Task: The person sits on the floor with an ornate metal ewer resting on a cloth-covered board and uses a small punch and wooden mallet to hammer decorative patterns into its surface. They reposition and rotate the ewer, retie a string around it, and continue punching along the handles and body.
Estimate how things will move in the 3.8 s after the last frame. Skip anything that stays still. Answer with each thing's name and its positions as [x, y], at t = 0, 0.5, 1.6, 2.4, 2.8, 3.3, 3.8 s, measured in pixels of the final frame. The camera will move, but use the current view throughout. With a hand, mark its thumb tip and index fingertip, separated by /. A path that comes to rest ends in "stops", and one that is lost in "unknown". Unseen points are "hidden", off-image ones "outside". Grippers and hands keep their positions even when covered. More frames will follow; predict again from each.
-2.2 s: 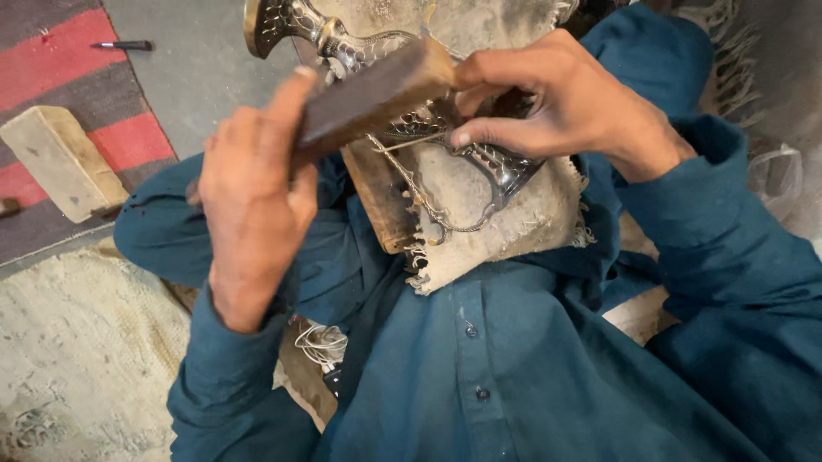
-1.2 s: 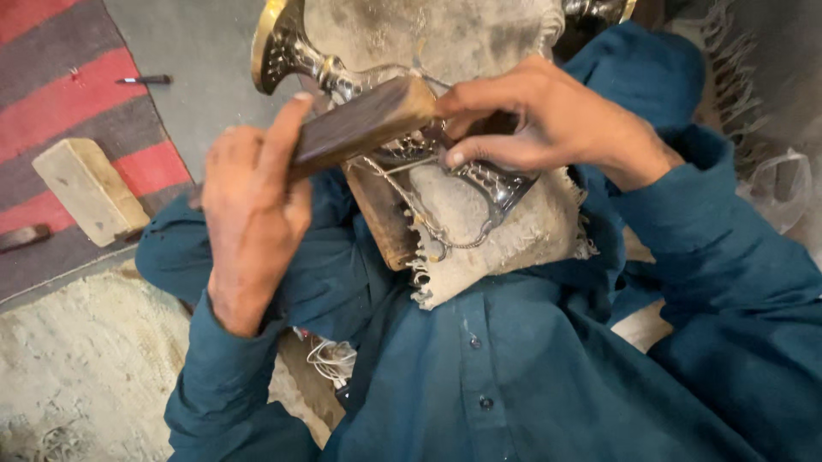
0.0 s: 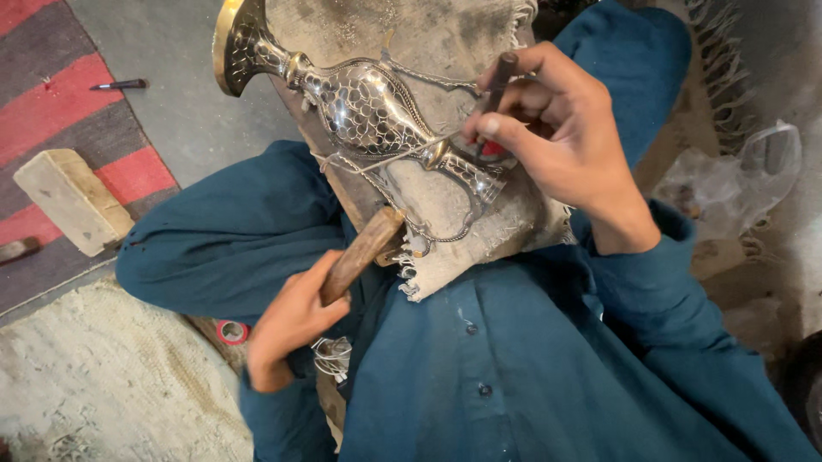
wooden mallet stick: [355, 261] [261, 154] [312, 73] [306, 51] [314, 73] [289, 53] [221, 79]
small dark metal punch: [493, 103] [453, 96] [447, 93] [445, 94] [443, 94] [443, 96] [459, 98]
left hand: [342, 298]/[345, 258] [306, 217]/[280, 161] [282, 129]/[302, 23] [277, 118]/[292, 8] [282, 126]/[302, 26] [290, 125]/[308, 21] [286, 155]/[229, 62]
right hand: [492, 119]/[498, 88] [450, 118]/[455, 68] [444, 115]/[448, 66] [443, 117]/[442, 71] [442, 120]/[437, 70] [444, 119]/[433, 68] [456, 121]/[445, 78]

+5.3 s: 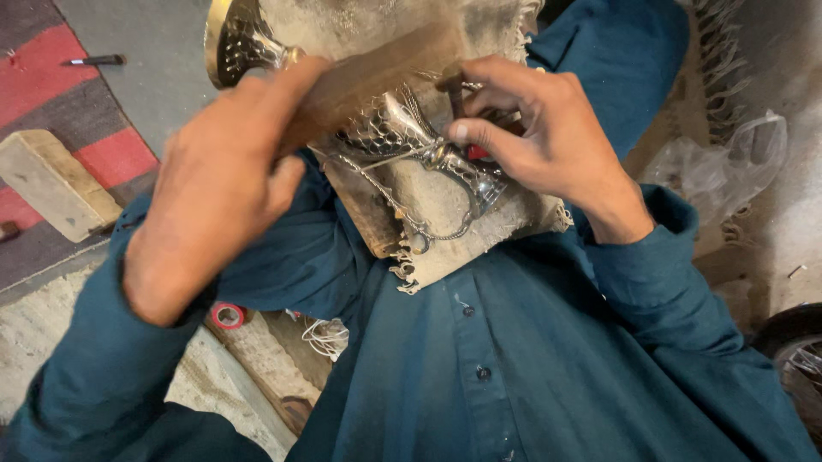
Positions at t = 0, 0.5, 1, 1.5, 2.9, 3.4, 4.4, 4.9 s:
wooden mallet stick: [337, 98] [316, 71] [341, 106] [322, 92] [269, 67] [324, 91] [293, 79] [336, 111]
left hand: [297, 152]/[297, 37] [298, 153]/[305, 57] [296, 161]/[315, 68] [309, 166]/[292, 73] [288, 140]/[282, 40] [294, 149]/[278, 49] [283, 153]/[272, 67] [283, 162]/[296, 83]

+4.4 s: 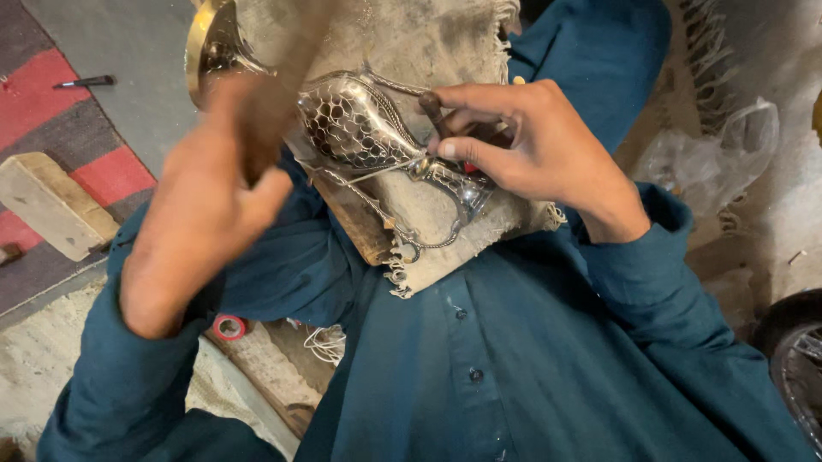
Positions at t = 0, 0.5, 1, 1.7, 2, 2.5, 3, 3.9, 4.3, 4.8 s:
wooden mallet stick: [275, 96] [320, 126] [323, 119] [322, 111] [330, 126] [314, 121] [240, 219] [236, 223] [295, 187] [272, 181]
small dark metal punch: [439, 123] [439, 125] [449, 122] [446, 121] [446, 120] [450, 114] [480, 114] [426, 117] [470, 129] [464, 149]
left hand: [269, 169]/[253, 85] [269, 178]/[277, 102] [305, 189]/[288, 117] [294, 188]/[299, 85] [286, 179]/[291, 76] [260, 186]/[269, 91] [296, 243]/[252, 214] [319, 246]/[271, 220] [338, 229]/[306, 208] [327, 224]/[296, 203]
right hand: [447, 144]/[431, 92] [447, 145]/[428, 93] [456, 147]/[441, 90] [455, 144]/[438, 89] [455, 143]/[437, 88] [462, 133]/[444, 83] [477, 129]/[466, 84] [433, 139]/[415, 101] [470, 148]/[462, 108] [466, 167]/[462, 119]

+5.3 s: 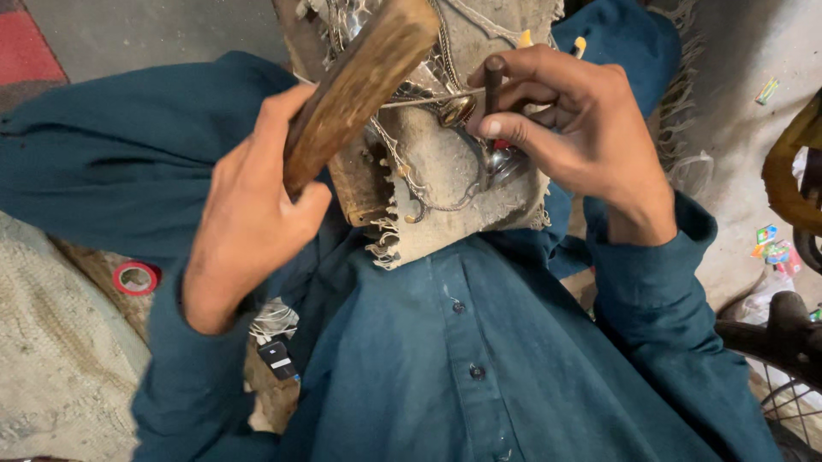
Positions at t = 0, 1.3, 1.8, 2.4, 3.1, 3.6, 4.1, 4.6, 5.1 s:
wooden mallet stick: [344, 105] [307, 79] [349, 84] [351, 73] [287, 72] [243, 132] [319, 142] [330, 143] [329, 131]
small dark metal punch: [492, 103] [486, 109] [486, 103] [482, 98] [507, 83] [452, 110] stops
left hand: [313, 174]/[308, 82] [300, 139]/[291, 38] [306, 131]/[315, 33] [303, 118]/[322, 16] [277, 143]/[247, 40] [323, 197]/[278, 147] [336, 202]/[301, 156] [337, 196]/[296, 137] [316, 184]/[296, 123]
right hand: [487, 126]/[488, 76] [480, 127]/[490, 70] [478, 125]/[494, 73] [480, 123]/[486, 69] [498, 107]/[501, 57] [472, 129]/[441, 80] stops

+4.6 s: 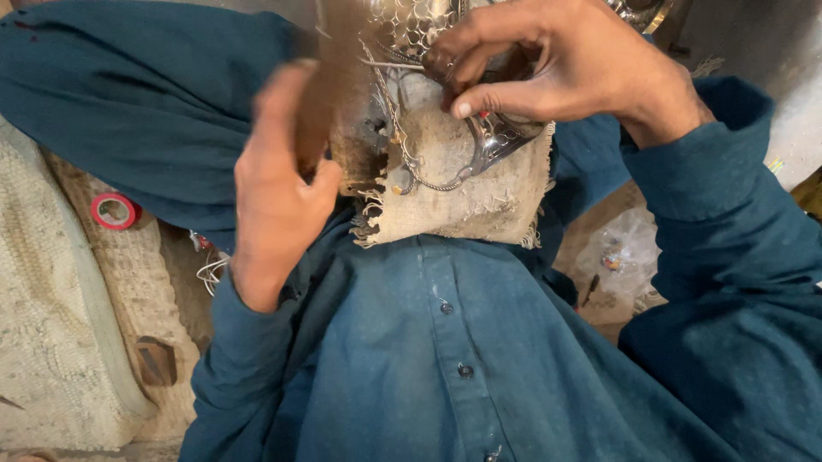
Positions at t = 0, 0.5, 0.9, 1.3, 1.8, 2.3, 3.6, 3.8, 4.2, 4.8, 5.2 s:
wooden mallet stick: [324, 92] [326, 82] [323, 71] [337, 76] [271, 53] [238, 47] [304, 100] [309, 97] [274, 93] [268, 84] [256, 86]
small dark metal punch: [451, 85] [449, 83] [447, 83] [446, 83] [446, 85] [444, 81] [435, 80] stops
left hand: [322, 154]/[289, 71] [303, 138]/[291, 58] [300, 130]/[288, 54] [302, 125]/[294, 47] [301, 121]/[283, 42] [314, 131]/[263, 49] [332, 156]/[297, 109] [323, 158]/[287, 94] [318, 154]/[278, 90] [302, 144]/[264, 73] [300, 137]/[257, 70]
right hand: [468, 110]/[442, 51] [467, 109]/[442, 52] [464, 110]/[439, 57] [464, 112]/[433, 56] [466, 111]/[432, 60] [464, 109]/[435, 58] [458, 103]/[420, 51] [458, 104]/[423, 53] [458, 106]/[428, 59] [460, 105]/[425, 57] [459, 102]/[421, 56]

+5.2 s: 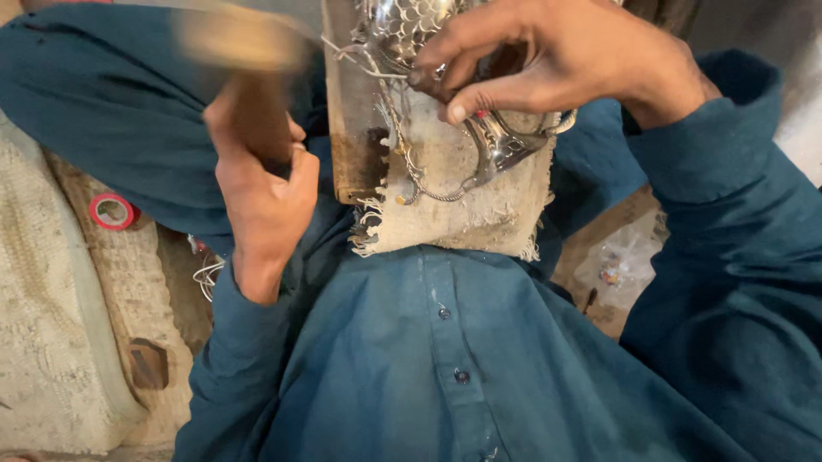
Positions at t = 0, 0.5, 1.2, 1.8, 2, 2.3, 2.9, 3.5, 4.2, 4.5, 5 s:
wooden mallet stick: [257, 92] [332, 98] [316, 81] [253, 96] [333, 101] [156, 76] [333, 35] outside outside outside outside
small dark metal punch: [435, 90] [439, 92] [436, 91] [432, 97] [445, 93] [537, 31] [497, 49] [493, 44] [496, 35] [494, 37] [489, 41]
left hand: [300, 144]/[258, 76] [298, 138]/[268, 68] [283, 137]/[269, 63] [288, 142]/[261, 69] [285, 140]/[287, 71] [284, 147]/[222, 71] [298, 114]/[295, 31] [286, 18]/outside [283, 8]/outside [280, 1]/outside [282, 9]/outside
right hand: [462, 113]/[425, 66] [461, 117]/[424, 64] [461, 118]/[426, 66] [461, 120]/[423, 74] [474, 112]/[442, 67] [532, 56]/outside [490, 76]/[507, 19] [485, 75]/[503, 16] [482, 66]/[506, 14] [482, 66]/[506, 14] [480, 70]/[502, 9]

